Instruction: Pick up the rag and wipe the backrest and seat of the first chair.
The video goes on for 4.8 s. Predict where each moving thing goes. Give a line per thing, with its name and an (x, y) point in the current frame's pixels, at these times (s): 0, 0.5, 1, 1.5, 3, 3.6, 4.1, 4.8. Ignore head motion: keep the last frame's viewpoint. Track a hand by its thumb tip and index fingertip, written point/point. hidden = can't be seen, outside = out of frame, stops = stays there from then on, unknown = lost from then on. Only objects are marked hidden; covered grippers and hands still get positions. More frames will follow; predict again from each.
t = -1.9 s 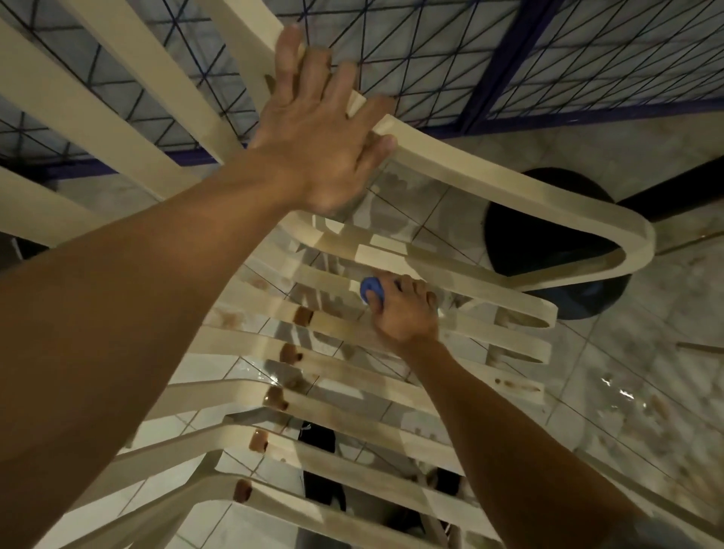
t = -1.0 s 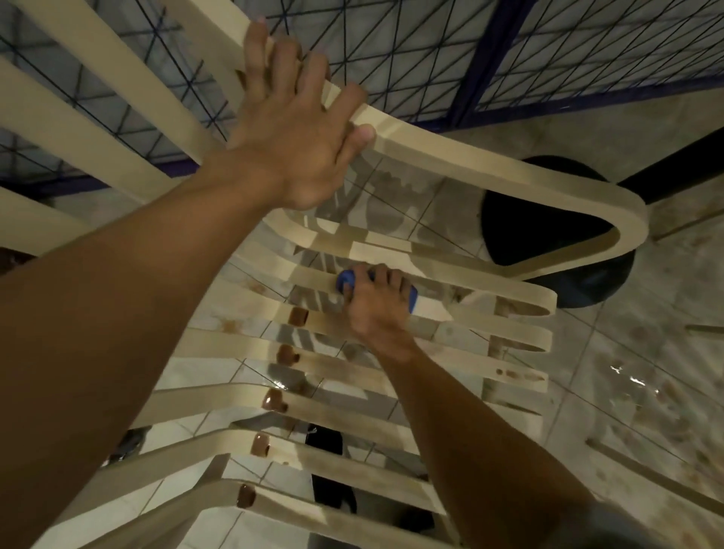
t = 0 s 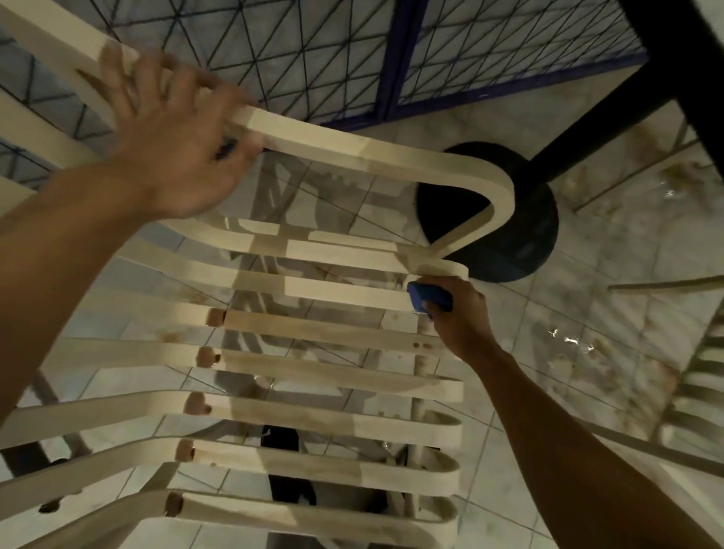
blue rag: (430, 297) (499, 330) (448, 343) (438, 341) (437, 339) (453, 339) (432, 341) (426, 339)
left hand: (262, 139)/(246, 103) (364, 266)/(363, 230) (368, 286)/(362, 246) stops
right hand: (427, 304)/(416, 284) (492, 334)/(493, 307) (447, 348)/(438, 327) (436, 348)/(434, 330) (435, 342)/(429, 334) (449, 340)/(440, 330) (412, 358)/(409, 329) (404, 350)/(401, 331)

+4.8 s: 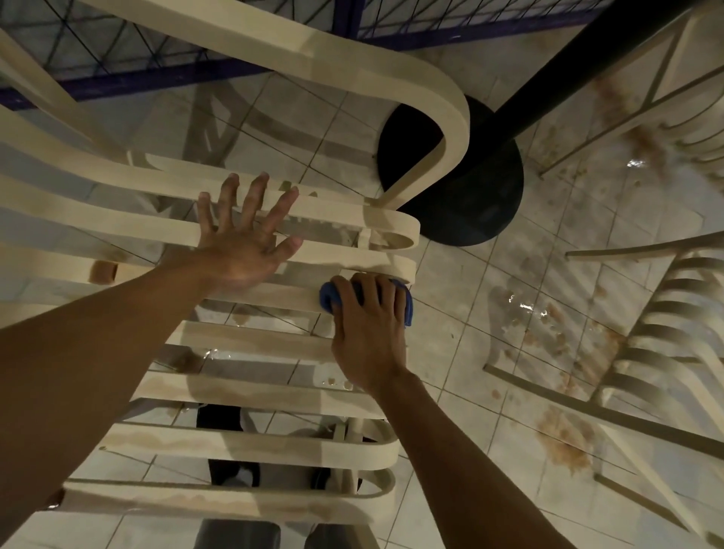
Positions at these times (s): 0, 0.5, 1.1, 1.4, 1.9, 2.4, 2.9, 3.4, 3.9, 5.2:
blue rag: (365, 299) (376, 300) (387, 303) (312, 293) (335, 295) (351, 298) (269, 287) (284, 289) (303, 289) (371, 294)
left hand: (301, 239)/(294, 188) (299, 240)/(293, 189) (300, 239)/(292, 189) (293, 233)/(294, 189) (203, 220)/(190, 162) stops
right hand: (339, 312)/(338, 290) (369, 312)/(368, 289) (362, 324)/(363, 292) (286, 326)/(286, 279) (308, 314)/(311, 286) (326, 330)/(328, 288) (245, 312)/(246, 274) (257, 310)/(260, 276) (272, 298)/(279, 275) (363, 302)/(361, 289)

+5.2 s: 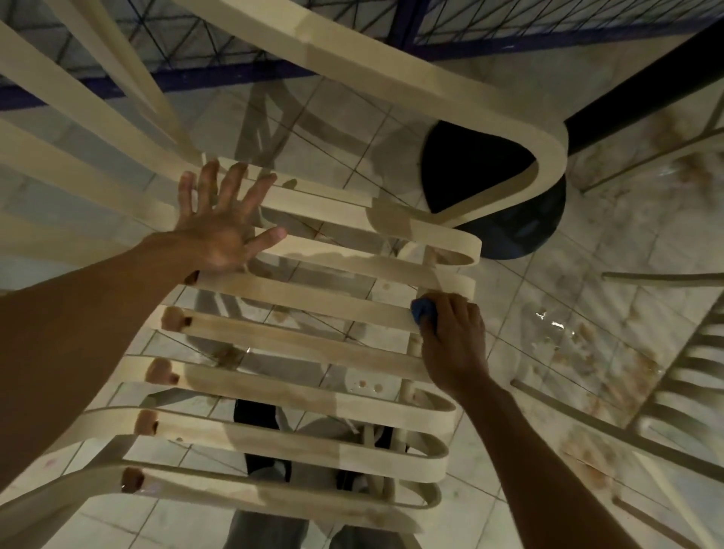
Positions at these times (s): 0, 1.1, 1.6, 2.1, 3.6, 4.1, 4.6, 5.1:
blue rag: (432, 311) (269, 280) (255, 295) (272, 287) (285, 288) (294, 288) (250, 282) (225, 275)
left hand: (283, 229)/(272, 171) (220, 220)/(236, 173) (253, 258)/(274, 249) (294, 292)/(285, 254) (286, 294)/(298, 260) (316, 297)/(319, 263) (260, 275)/(267, 251) (231, 279)/(235, 250)
right hand: (424, 319)/(421, 305) (236, 280)/(244, 261) (245, 309)/(237, 274) (310, 258)/(305, 212) (323, 291)/(328, 233) (338, 308)/(330, 248) (348, 303)/(341, 250) (361, 314)/(357, 257)

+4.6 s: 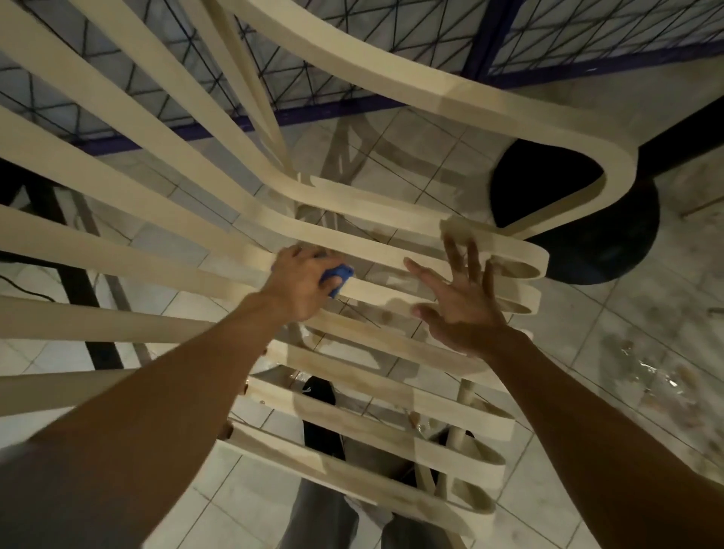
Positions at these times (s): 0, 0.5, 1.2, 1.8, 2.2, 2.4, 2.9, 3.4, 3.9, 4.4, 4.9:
blue rag: (328, 277) (309, 271) (304, 270) (371, 288) (358, 284) (429, 305) (408, 303) (442, 311) (525, 338) (518, 376) (514, 368)
left hand: (337, 271)/(344, 252) (313, 274)/(318, 250) (307, 270)/(313, 249) (372, 297)/(384, 269) (358, 291)/(370, 272) (433, 308)/(443, 279) (380, 287)/(380, 287) (439, 302)/(430, 303) (431, 253)/(432, 252) (406, 305)/(394, 246) (407, 308)/(397, 248)
right hand: (412, 301)/(409, 253) (424, 309)/(423, 260) (440, 305)/(425, 262) (464, 311)/(453, 263) (465, 309)/(450, 266) (453, 309)/(450, 270) (426, 322)/(425, 303) (428, 350)/(445, 275) (510, 343)/(522, 311) (513, 386)/(512, 349) (492, 381)/(503, 348)

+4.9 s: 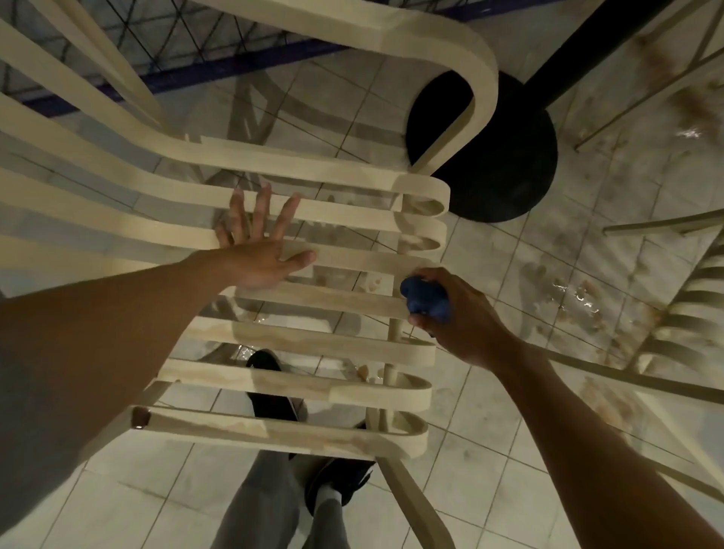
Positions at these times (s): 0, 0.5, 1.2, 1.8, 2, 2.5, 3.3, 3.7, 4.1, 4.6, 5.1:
blue rag: (425, 298) (424, 302) (415, 310) (397, 303) (426, 311) (407, 304) (417, 304) (372, 297) (400, 300) (396, 300) (352, 296)
right hand: (407, 314)/(413, 281) (418, 315)/(412, 290) (406, 316)/(414, 285) (388, 304)/(390, 283) (423, 309)/(420, 287) (398, 307)/(398, 284) (403, 309)/(400, 285) (339, 314)/(346, 278) (373, 317)/(383, 280) (374, 311)/(381, 280) (321, 310)/(328, 275)

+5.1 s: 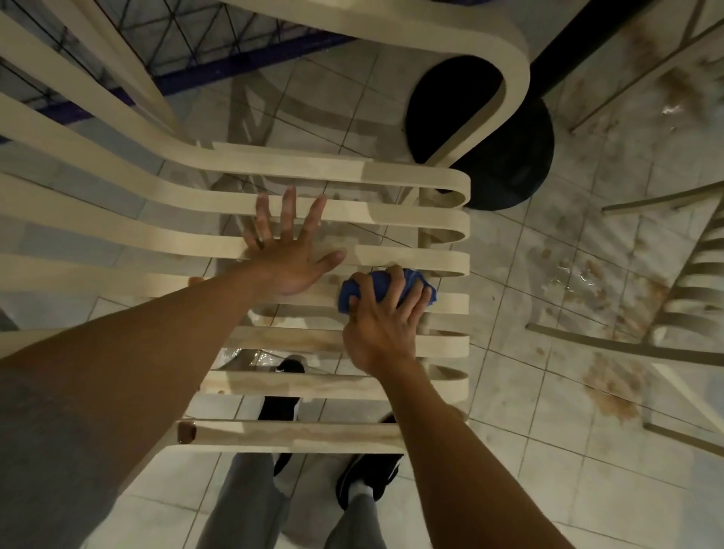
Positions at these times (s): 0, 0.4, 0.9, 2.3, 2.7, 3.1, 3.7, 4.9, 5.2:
blue rag: (386, 292) (437, 292) (427, 291) (439, 292) (351, 289) (349, 289) (406, 291) (314, 291) (314, 287)
left hand: (346, 256)/(323, 198) (345, 256)/(323, 199) (298, 250)/(267, 167) (296, 247)/(265, 165) (298, 247)/(264, 164) (299, 244)/(263, 163) (297, 245)/(262, 163) (303, 291)/(309, 267) (321, 303)/(315, 262)
right hand: (356, 308)/(359, 273) (415, 302)/(418, 277) (398, 294)/(421, 270) (418, 293)/(439, 278) (315, 288)/(333, 275) (312, 286)/(333, 275) (384, 295)/(408, 280) (330, 297)/(320, 267) (357, 268)/(341, 253)

